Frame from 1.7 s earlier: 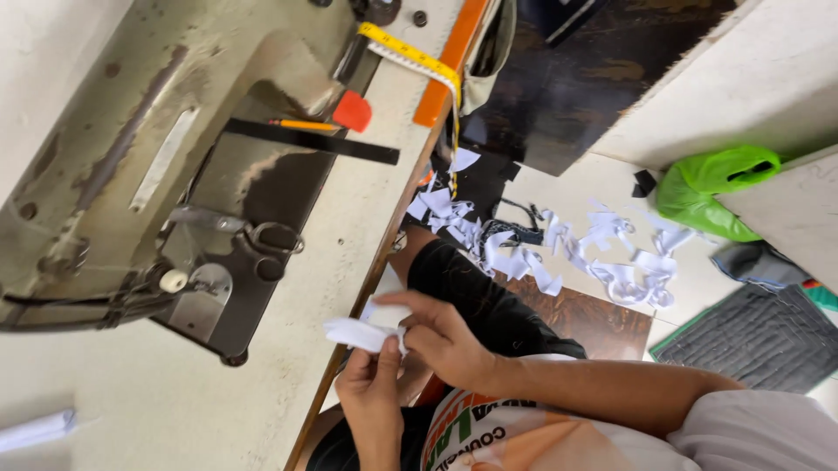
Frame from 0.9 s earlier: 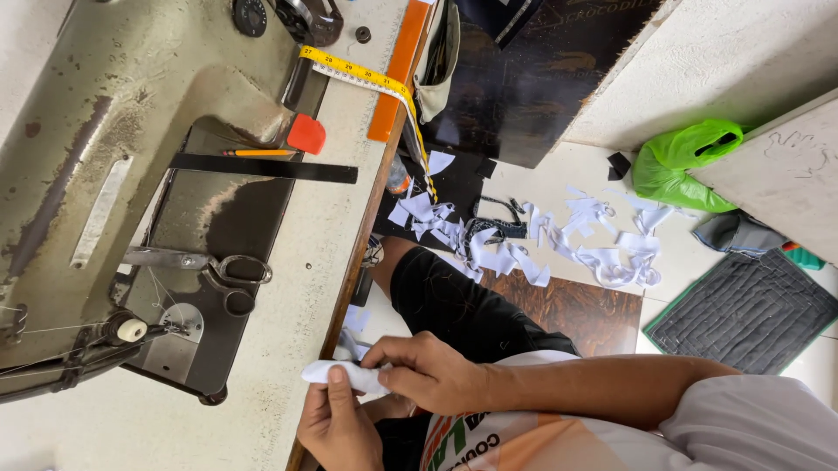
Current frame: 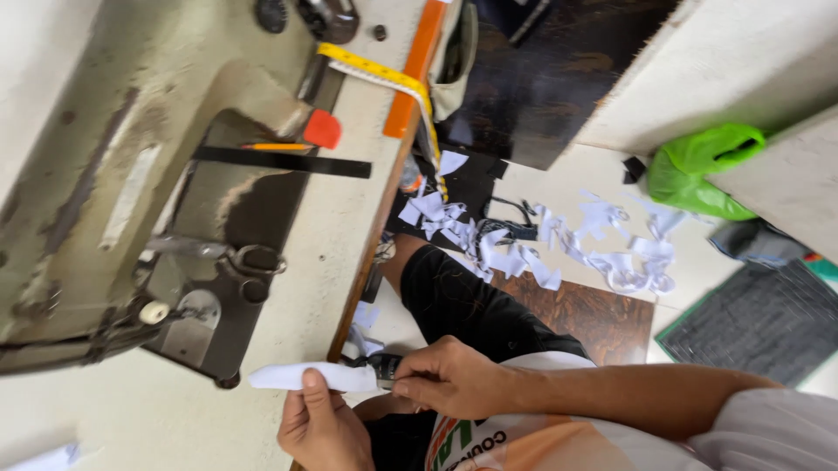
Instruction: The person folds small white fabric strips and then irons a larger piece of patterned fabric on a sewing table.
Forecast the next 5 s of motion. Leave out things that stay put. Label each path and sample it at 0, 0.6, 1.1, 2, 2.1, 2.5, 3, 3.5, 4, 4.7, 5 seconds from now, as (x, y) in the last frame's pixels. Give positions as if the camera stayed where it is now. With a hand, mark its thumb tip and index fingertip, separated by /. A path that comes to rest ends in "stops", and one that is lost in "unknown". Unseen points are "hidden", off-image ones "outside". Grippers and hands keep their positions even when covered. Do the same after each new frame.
white fabric strip: (314, 378) (354, 356) (345, 381) (337, 408) (336, 410) (344, 412) (339, 411) (333, 417) (332, 420) (325, 436) (318, 439)
left hand: (309, 373)/(322, 368) (366, 369)/(384, 372) (312, 402)/(334, 381) (307, 422)/(326, 393) (303, 426)/(319, 397) (296, 433)/(314, 416) (301, 431)/(330, 412) (289, 434)/(314, 414) (293, 432)/(322, 411) (279, 457)/(295, 403) (269, 457)/(288, 435)
right hand: (394, 386)/(399, 398) (410, 362)/(405, 373) (404, 373)/(406, 391) (397, 413)/(392, 426) (399, 410)/(393, 424) (409, 400)/(401, 404) (397, 397)/(394, 404) (395, 408)/(415, 421) (393, 407)/(409, 419) (386, 433)/(377, 447) (380, 432)/(403, 450)

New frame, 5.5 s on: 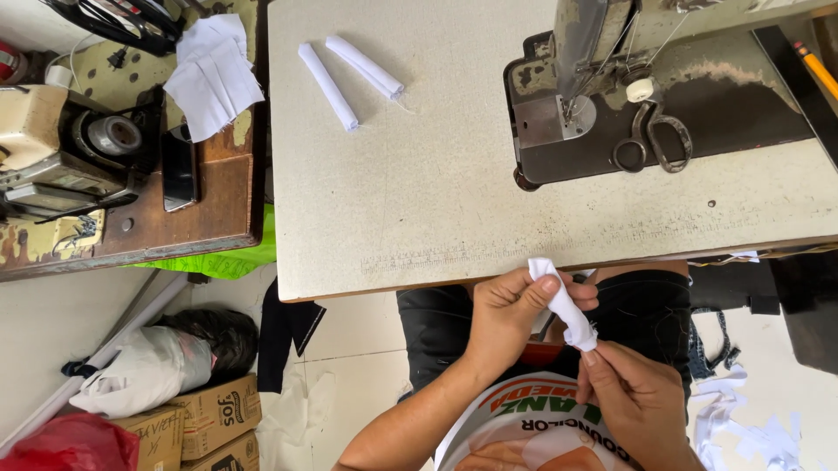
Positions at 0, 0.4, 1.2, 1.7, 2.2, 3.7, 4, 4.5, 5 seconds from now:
white fabric strip: (563, 304) (563, 295) (569, 302) (569, 304) (489, 218) (533, 292) (541, 284) (513, 244) (522, 249)
metal tweezers: hidden hidden hidden hidden (722, 190) (752, 144) stops
left hand: (555, 279)/(573, 283) (546, 264)/(567, 269) (563, 276)/(580, 283) (569, 284)/(579, 291) (477, 196)/(494, 193) (543, 264)/(531, 263) (558, 256)/(537, 269) (517, 202)/(511, 203) (545, 271)/(544, 276)
right hand: (590, 352)/(580, 383) (604, 355)/(589, 344) (611, 344)/(602, 382) (592, 352)/(591, 366) (754, 242)/(760, 237) (529, 285)/(530, 292) (541, 270)/(533, 276) (518, 297)/(518, 306) (532, 300)/(535, 308)

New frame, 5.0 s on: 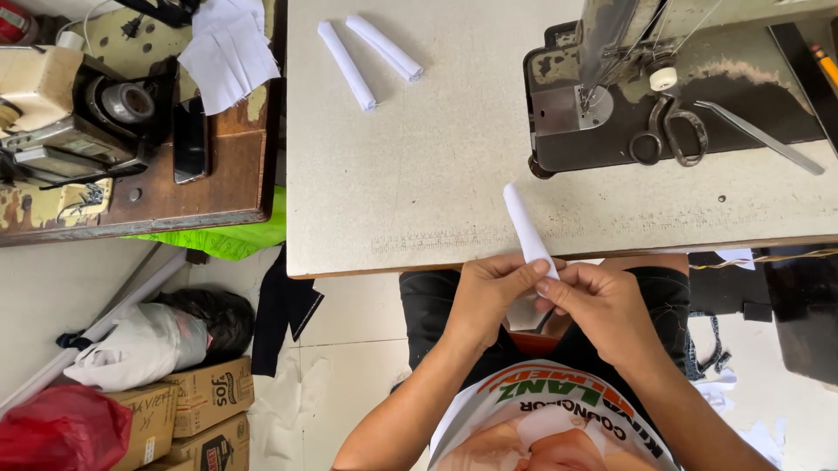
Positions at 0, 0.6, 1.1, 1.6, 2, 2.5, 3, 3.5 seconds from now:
white fabric strip: (529, 235) (532, 242) (542, 225) (537, 210) (505, 219) (456, 184) (370, 60) (377, 43)
white fabric strip: (347, 65) (347, 65) (347, 65) (347, 65) (347, 65) (347, 65) (347, 65) (346, 32)
left hand: (550, 258)/(549, 264) (569, 252)/(559, 259) (565, 180)/(552, 184) (536, 161)/(541, 167) (497, 169)/(496, 192) (433, 137)/(434, 143) (345, 1)/(329, 9) (403, 35)/(331, 8)
right hand: (536, 285)/(538, 294) (539, 292)/(541, 303) (543, 253)/(549, 271) (541, 245)/(541, 250) (521, 259)/(517, 274) (481, 222)/(479, 230) (446, 144)/(446, 161) (459, 185)/(459, 182)

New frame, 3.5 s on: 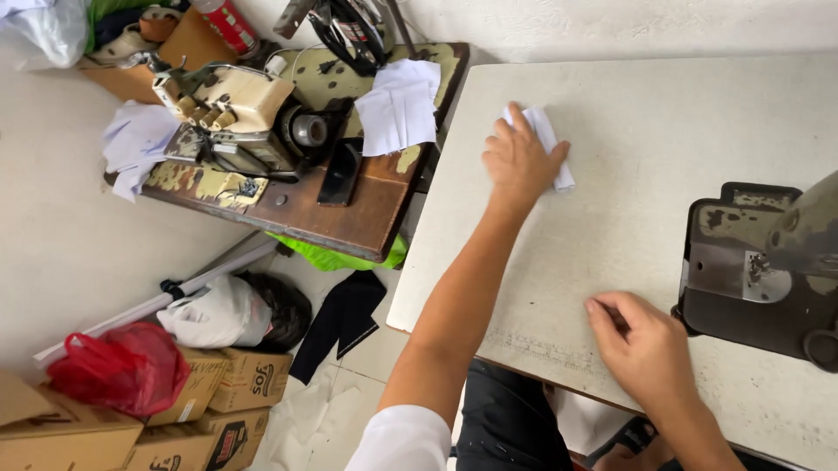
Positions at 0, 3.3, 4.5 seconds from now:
left hand: (568, 144)/(508, 105) (425, 301)/(432, 312) (501, 317)/(439, 336)
right hand: (591, 311)/(592, 307) (644, 343)/(638, 337) outside

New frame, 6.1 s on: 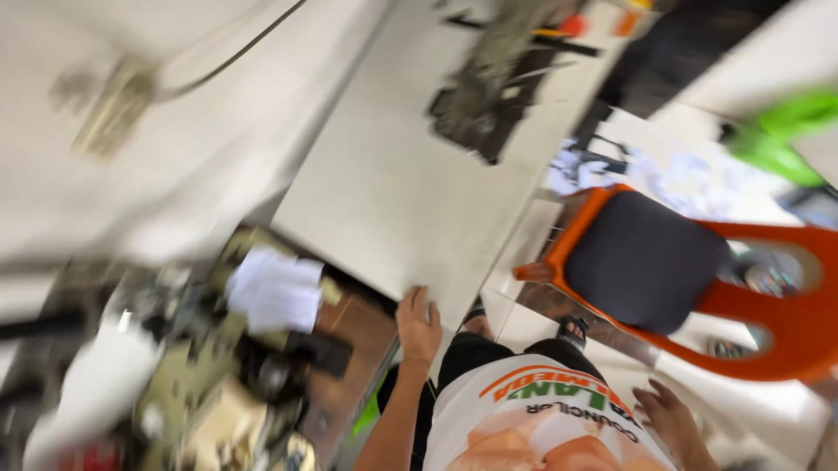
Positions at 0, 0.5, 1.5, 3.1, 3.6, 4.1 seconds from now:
orange plastic chair with dark cushion: (681, 281) (681, 281) (681, 281) hidden hidden (571, 235)
left hand: (431, 303)/(425, 287) (459, 203)/(413, 194) (474, 166)/(396, 182) (472, 225)/(417, 201) (482, 224)/(439, 209) (529, 283)/(503, 292)
right hand: (639, 390)/(649, 381) (639, 352)/(704, 338) (733, 180)/(780, 125) unknown

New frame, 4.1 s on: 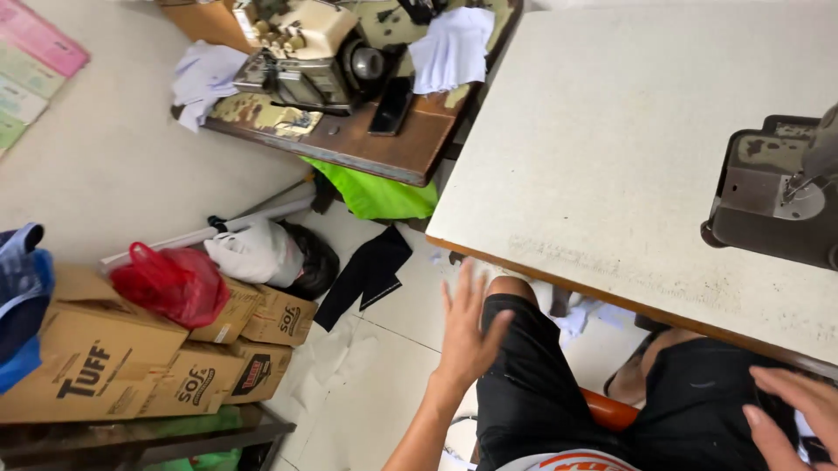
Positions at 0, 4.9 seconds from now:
left hand: (508, 313)/(487, 271) outside
right hand: (748, 413)/(755, 371) (464, 269)/(467, 255)

